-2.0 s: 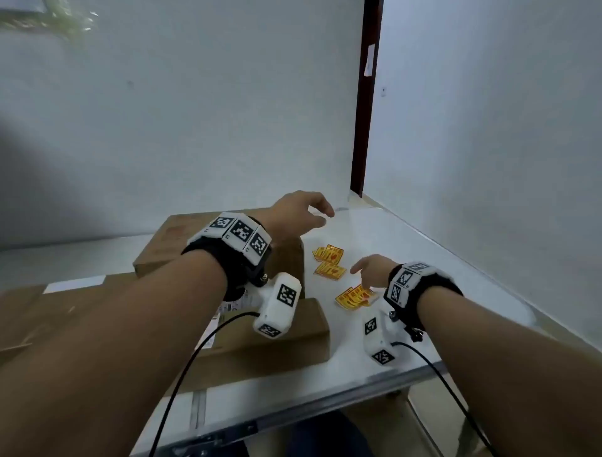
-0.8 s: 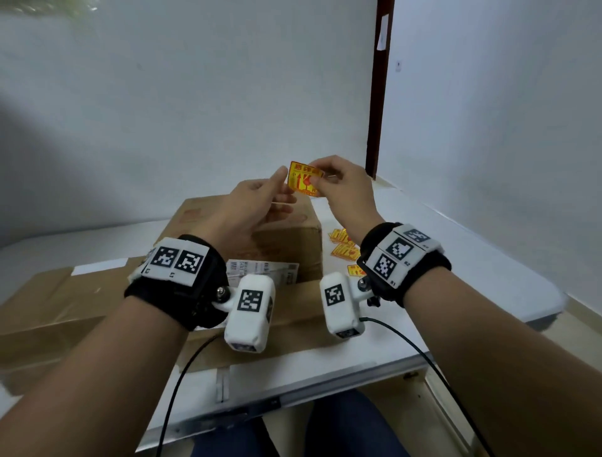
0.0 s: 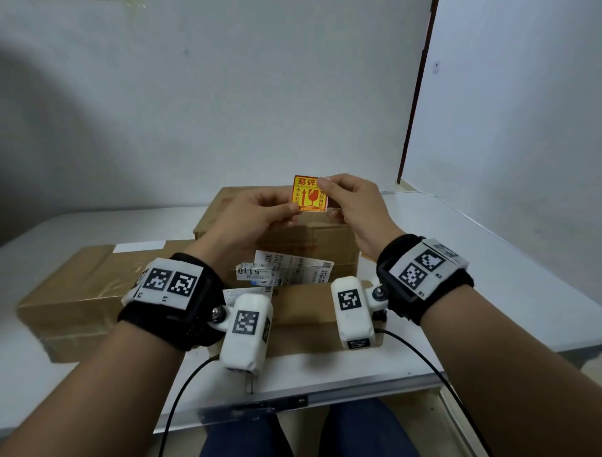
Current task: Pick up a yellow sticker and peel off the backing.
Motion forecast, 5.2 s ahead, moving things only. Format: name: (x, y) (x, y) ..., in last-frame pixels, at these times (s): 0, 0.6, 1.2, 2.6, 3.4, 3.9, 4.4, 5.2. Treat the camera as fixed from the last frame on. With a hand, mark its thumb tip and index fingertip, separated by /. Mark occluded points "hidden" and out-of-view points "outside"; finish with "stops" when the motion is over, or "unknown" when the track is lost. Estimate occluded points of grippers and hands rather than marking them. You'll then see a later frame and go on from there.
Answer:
yellow fragile sticker: (309, 193) (288, 184) (305, 178) (311, 189) (309, 193) stops
left hand: (296, 204)/(302, 202) (279, 174)/(272, 164) (311, 197)/(310, 190) (308, 201)/(313, 198) (311, 200)/(309, 202) (308, 200)/(309, 196) (310, 196)/(310, 197) (311, 195)/(304, 198)
right hand: (320, 180)/(316, 188) (309, 199)/(302, 201) (318, 194)/(310, 197) (320, 203)/(316, 203) (313, 204)/(309, 205) stops

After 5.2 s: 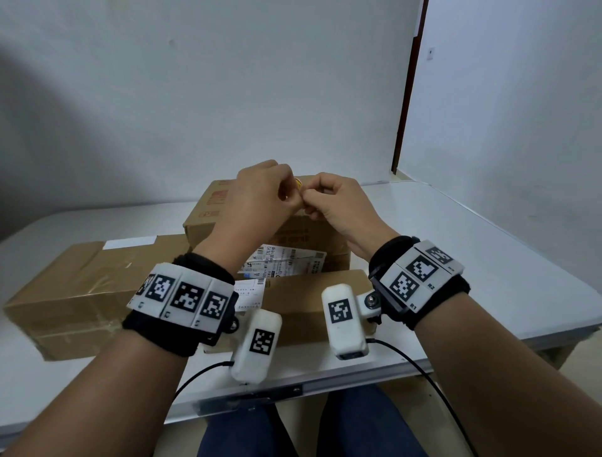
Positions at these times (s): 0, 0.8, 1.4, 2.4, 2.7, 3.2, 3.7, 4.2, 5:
yellow fragile sticker: (297, 184) (295, 197) (293, 177) (297, 190) (294, 198) (295, 194) (300, 190) (295, 193) (304, 187)
left hand: (299, 184)/(293, 188) (298, 187)/(294, 200) (296, 180)/(293, 191) (301, 189)/(297, 200) (292, 196)/(294, 196) (295, 180)/(295, 190) (296, 184)/(296, 194) (296, 179)/(298, 188) (298, 180)/(299, 190)
right hand: (303, 197)/(299, 197) (296, 187)/(296, 196) (293, 181)/(289, 195) (302, 189)/(299, 194) (300, 197)/(297, 203) (297, 178)/(296, 197) (301, 192)/(296, 195) (294, 183)/(295, 197) (303, 193)/(301, 192)

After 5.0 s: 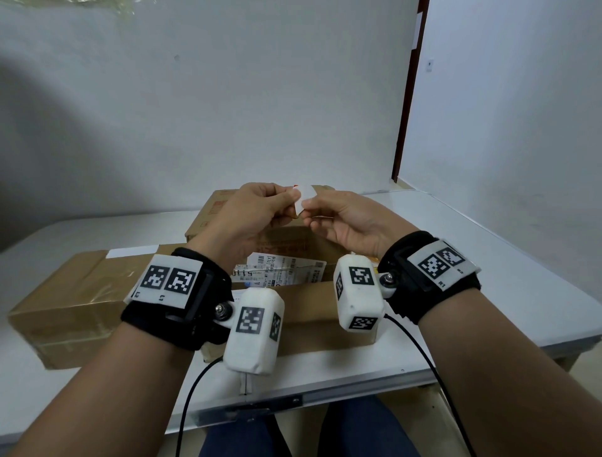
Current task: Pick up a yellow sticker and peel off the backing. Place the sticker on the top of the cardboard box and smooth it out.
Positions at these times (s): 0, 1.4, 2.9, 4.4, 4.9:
yellow fragile sticker: (304, 198) (303, 203) (291, 200) (309, 180) (289, 193)
left hand: (298, 191)/(299, 200) (295, 192)/(292, 203) (281, 190)/(280, 199) (307, 182)/(299, 184) (297, 210)/(297, 190)
right hand: (303, 203)/(301, 203) (304, 203)/(309, 202) (320, 210)/(330, 208) (310, 186)/(312, 189) (295, 191)/(290, 191)

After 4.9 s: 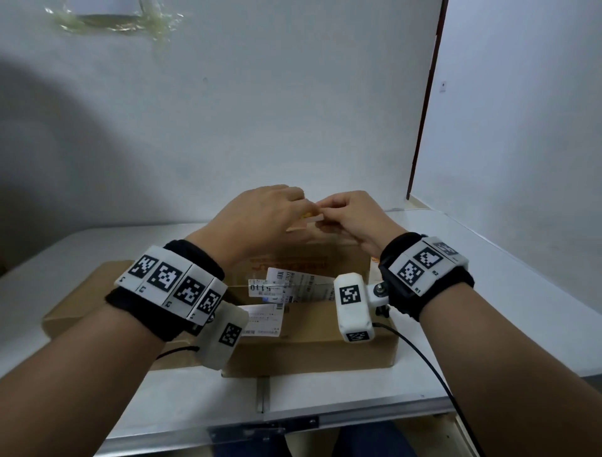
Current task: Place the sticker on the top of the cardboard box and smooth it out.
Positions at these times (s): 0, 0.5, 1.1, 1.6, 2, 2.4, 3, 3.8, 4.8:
yellow fragile sticker: (311, 212) (302, 217) (301, 224) (299, 226) (299, 229) (300, 230) (301, 231) (297, 230) (285, 234)
left hand: (320, 230)/(320, 209) (293, 228)/(294, 226) (289, 235)/(293, 233) (289, 235)/(294, 235) (292, 234)/(298, 235) (289, 237)/(295, 236) (272, 233)/(294, 237) (285, 251)/(292, 239) (275, 246)/(280, 238)
right hand: (317, 210)/(312, 210) (309, 213)/(311, 211) (305, 216)/(308, 219) (302, 217)/(305, 222) (303, 223)/(305, 227) (310, 218)/(312, 220) (316, 220)/(308, 226) (316, 225)/(296, 227) (292, 250)/(280, 228)

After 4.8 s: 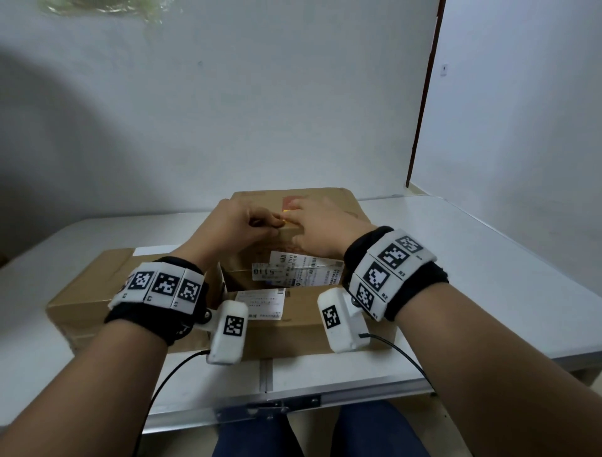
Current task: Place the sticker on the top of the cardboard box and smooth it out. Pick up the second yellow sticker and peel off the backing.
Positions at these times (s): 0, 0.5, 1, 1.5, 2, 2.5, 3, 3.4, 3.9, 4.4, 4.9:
yellow fragile sticker: (285, 220) (293, 216) (296, 212) stops
yellow fragile sticker: hidden hidden hidden hidden (401, 276) (403, 264) (390, 185) (310, 204) (289, 217) (305, 224) (318, 237)
left hand: (275, 232)/(280, 223) (274, 233)/(272, 228) (278, 231)/(288, 218) (286, 223)/(292, 216) (394, 202)/(396, 207) (393, 197)/(396, 202) (357, 183)/(362, 182) (287, 195)/(296, 198) (270, 220)/(272, 222) (284, 225)/(285, 232) (300, 233)/(304, 238)
right hand: (292, 235)/(279, 214) (295, 242)/(300, 236) (322, 228)/(306, 210) (359, 186)/(342, 176) (429, 268)/(430, 260) (413, 270)/(420, 274) (401, 186)/(394, 183) (324, 192)/(318, 192) (304, 200)/(294, 199) (315, 202)/(306, 183) (308, 219)/(301, 218)

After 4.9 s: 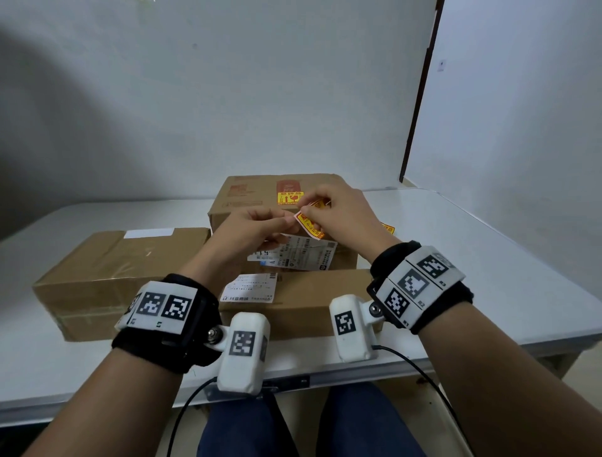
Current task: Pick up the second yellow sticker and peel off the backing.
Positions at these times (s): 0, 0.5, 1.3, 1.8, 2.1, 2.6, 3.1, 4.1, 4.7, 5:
yellow fragile sticker: (311, 222) (311, 222) (298, 219) (302, 229) (305, 227) (303, 236) (301, 235) (299, 235) (301, 230) (308, 235)
left hand: (293, 218)/(298, 223) (293, 218)/(296, 225) (298, 214)/(298, 219) (304, 210)/(304, 219) (307, 210)/(307, 218) (308, 218)/(308, 222) (303, 220)/(303, 226) (302, 219)/(298, 226) (304, 210)/(303, 220) (303, 216)/(302, 220)
right hand: (301, 204)/(295, 203) (301, 202)/(293, 202) (296, 210)/(298, 216) (306, 212)/(303, 220) (310, 211)/(306, 221) (306, 221)/(303, 227) (307, 220)/(304, 229) (304, 220)/(303, 225) stops

